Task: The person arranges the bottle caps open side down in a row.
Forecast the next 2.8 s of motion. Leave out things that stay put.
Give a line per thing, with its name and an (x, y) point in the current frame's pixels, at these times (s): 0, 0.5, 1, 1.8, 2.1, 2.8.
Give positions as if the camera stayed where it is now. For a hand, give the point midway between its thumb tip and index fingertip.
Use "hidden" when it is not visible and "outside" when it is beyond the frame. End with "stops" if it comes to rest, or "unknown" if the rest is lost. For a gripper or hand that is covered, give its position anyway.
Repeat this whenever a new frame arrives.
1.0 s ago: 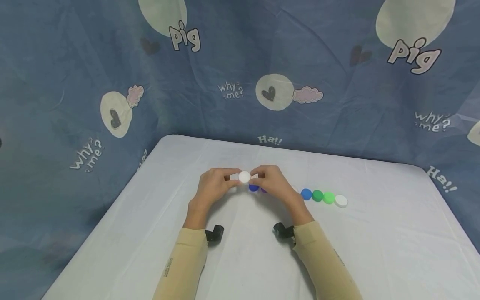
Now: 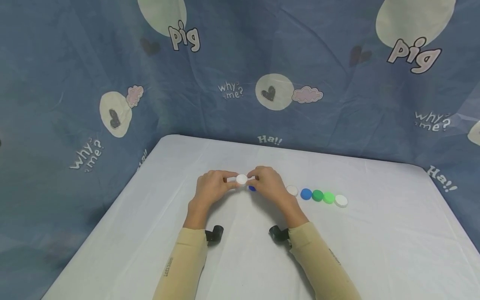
right hand: (240, 179) (239, 182) (238, 183) (243, 177) (245, 174) (258, 169)

